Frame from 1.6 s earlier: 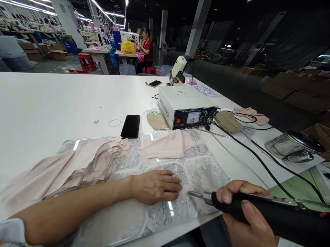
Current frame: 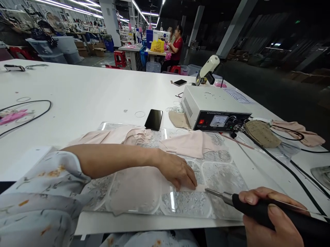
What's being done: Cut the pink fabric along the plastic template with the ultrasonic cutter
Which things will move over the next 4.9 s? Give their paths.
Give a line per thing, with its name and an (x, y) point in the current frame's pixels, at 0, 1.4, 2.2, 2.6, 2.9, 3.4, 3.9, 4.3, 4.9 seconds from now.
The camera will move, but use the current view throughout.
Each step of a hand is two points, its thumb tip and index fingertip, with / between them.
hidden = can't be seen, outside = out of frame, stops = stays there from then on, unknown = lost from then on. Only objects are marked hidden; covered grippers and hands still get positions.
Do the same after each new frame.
black handheld ultrasonic cutter: (284, 220) (277, 220) (283, 222) (286, 224) (285, 224) (284, 222) (277, 221) (272, 219) (262, 219)
right hand: (266, 204)/(275, 204) (260, 205)/(263, 204) (263, 208)/(268, 204) (263, 208)/(268, 205) (263, 207)/(268, 204) (263, 206)/(269, 204) (261, 208)/(264, 205) (252, 204)/(257, 205) (245, 206)/(248, 207)

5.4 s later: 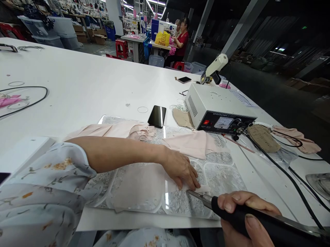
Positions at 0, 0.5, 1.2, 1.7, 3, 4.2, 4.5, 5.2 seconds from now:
black handheld ultrasonic cutter: (264, 224) (260, 221) (275, 228) outside (301, 215) (297, 218) (298, 213) (297, 219)
sheer pink fabric panel: (144, 180) (144, 180) (144, 180) (154, 174) (168, 182) (177, 180) stops
left hand: (182, 191)/(188, 196) (181, 191)/(186, 197) (183, 190)/(192, 195) (177, 192)/(184, 183) (187, 190)/(195, 185) (190, 183)/(196, 181) stops
right hand: (247, 212)/(251, 210) (239, 207)/(243, 208) (251, 211)/(253, 209) (273, 220)/(275, 219) (269, 190)/(266, 187) (272, 198)/(270, 193) (271, 193)/(269, 188) (275, 200)/(271, 193)

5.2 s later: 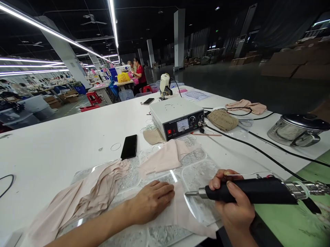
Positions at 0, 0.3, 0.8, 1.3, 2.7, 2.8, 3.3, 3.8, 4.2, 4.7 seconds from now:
black handheld ultrasonic cutter: (249, 191) (244, 186) (235, 183) (238, 184) (238, 188) (239, 188) (242, 188) (239, 186) stops
right hand: (229, 182)/(227, 177) (223, 177)/(222, 173) (215, 176)/(214, 172) (218, 176)/(217, 171) (218, 179)/(218, 174) (218, 179)/(218, 174) (221, 178)/(221, 172) (218, 176)/(218, 171) stops

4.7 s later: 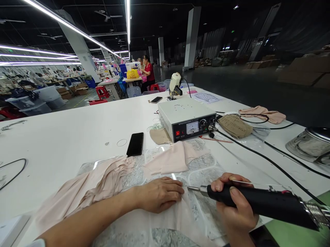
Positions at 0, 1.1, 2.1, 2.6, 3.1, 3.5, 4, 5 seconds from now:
black handheld ultrasonic cutter: (257, 200) (250, 198) (256, 201) (256, 200) (256, 200) (257, 200) (266, 208) (290, 229)
left hand: (176, 203)/(179, 206) (176, 203)/(180, 205) (177, 203)/(188, 201) (180, 207)/(190, 201) (183, 218)/(190, 202) (187, 225)/(192, 203) stops
right hand: (233, 187)/(233, 182) (224, 185)/(226, 183) (226, 184)/(228, 182) (227, 185)/(228, 182) (227, 185)/(228, 182) (227, 185)/(228, 182) (237, 192)/(237, 189) (254, 210)/(250, 205)

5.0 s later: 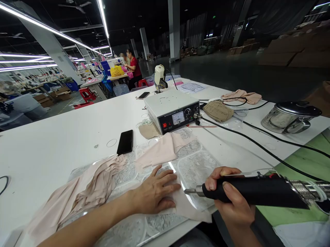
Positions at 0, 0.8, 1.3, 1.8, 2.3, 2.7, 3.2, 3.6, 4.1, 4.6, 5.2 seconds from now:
black handheld ultrasonic cutter: (252, 191) (244, 188) (271, 208) (275, 221) (267, 213) (258, 208) (283, 222) (286, 233) (286, 235) (286, 233) (279, 231)
sheer pink fabric panel: (147, 200) (146, 201) (146, 201) (145, 205) (144, 206) (144, 206) (142, 200) (141, 204) (140, 208) stops
left hand: (177, 207)/(181, 189) (177, 207)/(181, 189) (176, 206)/(182, 190) (176, 210)/(185, 201) (176, 210)/(184, 202) (176, 210)/(184, 202) (172, 203)/(180, 195) (173, 205)/(182, 202) (171, 209)/(184, 207) (172, 211)/(187, 207) (170, 210)/(189, 210)
right hand: (226, 181)/(224, 178) (217, 180)/(218, 177) (239, 195)/(236, 190) (240, 208)/(234, 200) (235, 198)/(233, 192) (224, 194)/(225, 190) (244, 206)/(242, 200) (243, 211)/(241, 206) (244, 214)/(242, 207) (255, 218)/(251, 209) (247, 216)/(245, 207)

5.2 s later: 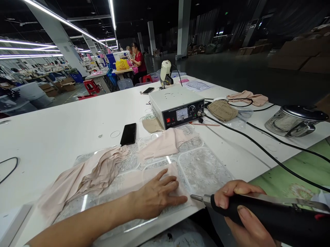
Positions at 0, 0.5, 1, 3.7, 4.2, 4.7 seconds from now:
black handheld ultrasonic cutter: (272, 216) (267, 216) (254, 206) hidden hidden (275, 198)
tapered pink fabric piece: (162, 144) (162, 144) (162, 144) (163, 144) (161, 146) (170, 170)
left hand: (169, 198)/(187, 199) (169, 200)/(186, 200) (171, 201)/(186, 200) (165, 150)/(164, 145) (166, 143)/(165, 140) (160, 182)/(158, 185)
right hand: (243, 202)/(241, 196) (228, 195)/(234, 200) (221, 189)/(224, 188) unknown

